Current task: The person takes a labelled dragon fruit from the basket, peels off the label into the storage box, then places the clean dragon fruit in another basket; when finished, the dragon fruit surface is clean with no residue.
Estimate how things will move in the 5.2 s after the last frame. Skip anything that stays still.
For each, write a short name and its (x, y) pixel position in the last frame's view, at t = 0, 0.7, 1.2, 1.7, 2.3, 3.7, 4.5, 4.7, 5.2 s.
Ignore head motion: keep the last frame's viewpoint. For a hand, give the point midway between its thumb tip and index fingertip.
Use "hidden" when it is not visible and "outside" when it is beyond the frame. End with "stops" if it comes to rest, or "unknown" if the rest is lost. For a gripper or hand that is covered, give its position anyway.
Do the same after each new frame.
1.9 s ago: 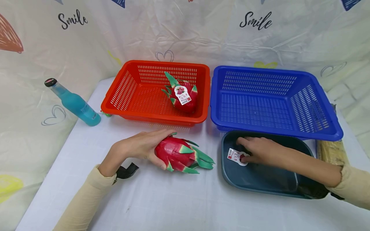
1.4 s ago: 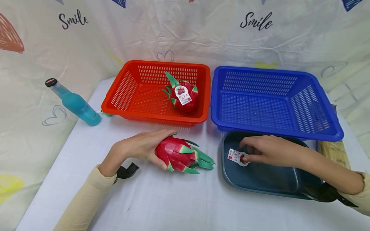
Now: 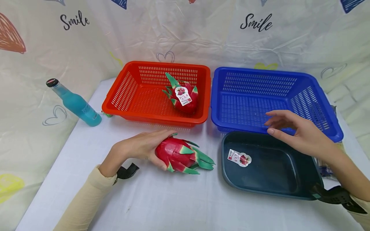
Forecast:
dragon fruit without label: (176, 154) (176, 153) (176, 153) (176, 154) (179, 157) (177, 158) (159, 141) (161, 139) (165, 129)
left hand: (177, 150) (177, 150) (178, 150) (178, 150) (182, 154) (181, 158) (162, 143) (165, 140) (167, 130)
right hand: (274, 124) (306, 112) (325, 112) (326, 116) stops

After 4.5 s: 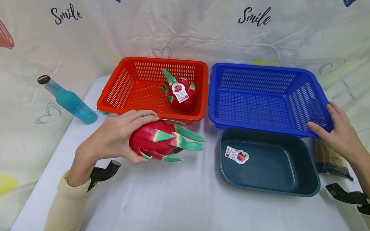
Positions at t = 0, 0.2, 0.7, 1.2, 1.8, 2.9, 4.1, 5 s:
dragon fruit without label: (155, 139) (157, 138) (161, 127) (164, 117) (201, 98) (264, 63) (263, 80) (250, 90)
left hand: (159, 141) (161, 139) (164, 128) (167, 118) (204, 98) (268, 61) (271, 76) (259, 86)

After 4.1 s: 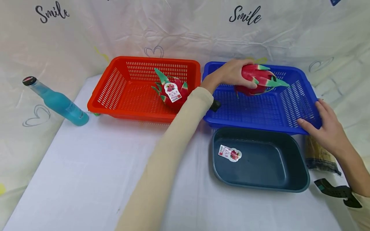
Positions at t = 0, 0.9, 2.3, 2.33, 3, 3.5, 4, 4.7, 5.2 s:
dragon fruit without label: (254, 79) (242, 89) stops
left hand: (262, 75) (251, 84) (250, 83) (250, 83) (251, 81) (256, 78) (276, 73) (275, 74) (248, 91)

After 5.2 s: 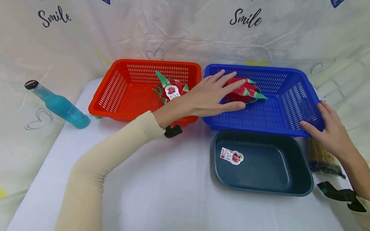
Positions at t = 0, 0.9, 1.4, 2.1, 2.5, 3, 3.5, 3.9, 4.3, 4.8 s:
left hand: (249, 93) (193, 99) (133, 84) (115, 90) (112, 92) (111, 95) (110, 96) unknown

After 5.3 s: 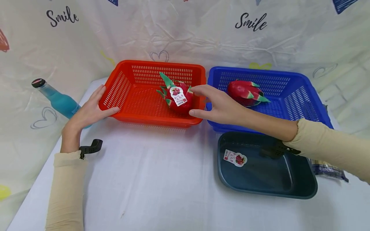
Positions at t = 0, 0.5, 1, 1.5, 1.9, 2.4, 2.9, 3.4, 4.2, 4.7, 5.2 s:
right hand: (196, 102) (179, 102) (172, 98) (172, 96) (171, 93) (170, 84) (171, 79) (171, 83) (172, 91) (171, 94) (170, 96)

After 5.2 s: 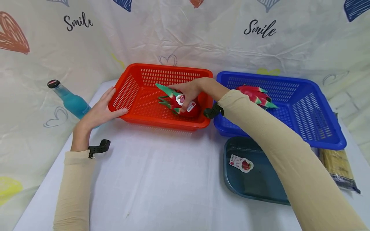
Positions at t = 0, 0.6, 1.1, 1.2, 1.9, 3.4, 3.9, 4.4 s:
dragon fruit with label: (186, 104) (186, 103) (185, 103) (186, 103) (183, 103) (171, 99) (171, 96) (176, 92)
right hand: (178, 99) (179, 100) (180, 101) (180, 101) (181, 102) (173, 91) (172, 87) (178, 83)

